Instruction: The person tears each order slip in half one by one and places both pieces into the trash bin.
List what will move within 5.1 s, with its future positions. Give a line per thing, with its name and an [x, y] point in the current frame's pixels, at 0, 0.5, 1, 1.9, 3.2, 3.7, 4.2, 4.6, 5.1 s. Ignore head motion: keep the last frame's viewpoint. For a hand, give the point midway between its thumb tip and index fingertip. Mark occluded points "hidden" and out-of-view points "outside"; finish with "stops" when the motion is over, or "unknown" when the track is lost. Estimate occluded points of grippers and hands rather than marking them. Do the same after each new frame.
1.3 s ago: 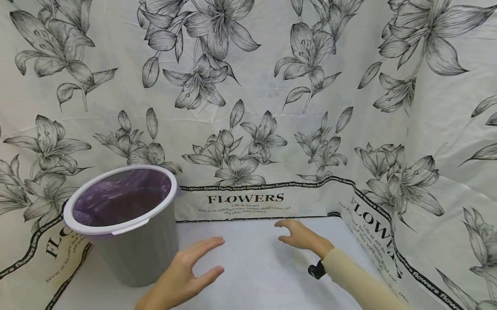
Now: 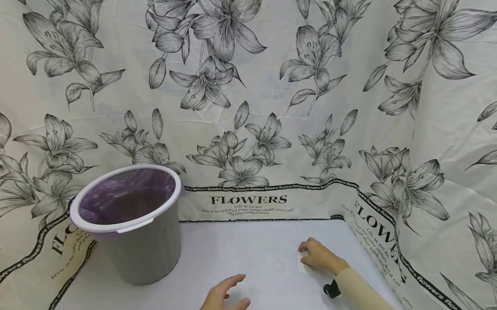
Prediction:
white paper order slip: [305, 263] [295, 271] [275, 275] [243, 282] [239, 289] [237, 292] stops
left hand: [255, 284] [253, 289] [246, 287] [245, 270] [246, 274] [245, 276] stops
right hand: [307, 256] [300, 256] [288, 263] [260, 269] [250, 267] [247, 272] [247, 274] stops

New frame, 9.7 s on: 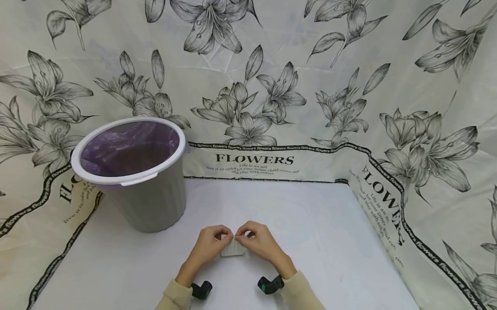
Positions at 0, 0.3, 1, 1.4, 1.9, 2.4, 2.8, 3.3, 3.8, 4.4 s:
white paper order slip: [232, 247] [231, 248] [228, 241] [229, 239] [228, 237] [229, 236] [231, 236] [236, 235] [234, 233] [227, 226]
torn half of white order slip: hidden hidden hidden hidden hidden hidden hidden [211, 234] [200, 237] [190, 242]
left hand: [240, 235] [240, 234] [235, 230] [234, 228] [228, 226] [224, 225] [222, 224] [213, 222] [206, 224] [201, 227]
right hand: [244, 236] [243, 236] [244, 236] [246, 236] [248, 235] [251, 233] [253, 233] [254, 231] [251, 228] [239, 219]

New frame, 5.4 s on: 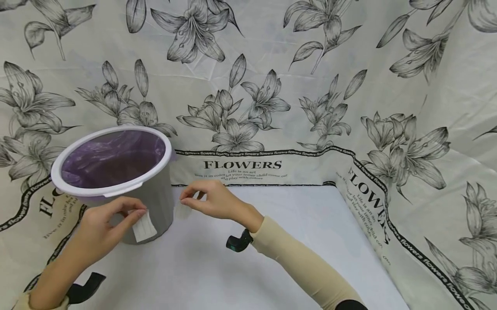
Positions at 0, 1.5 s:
white paper order slip: [182, 209] [144, 155]
torn half of white order slip: [144, 226] [106, 169]
left hand: [154, 211] [114, 162]
right hand: [191, 201] [155, 142]

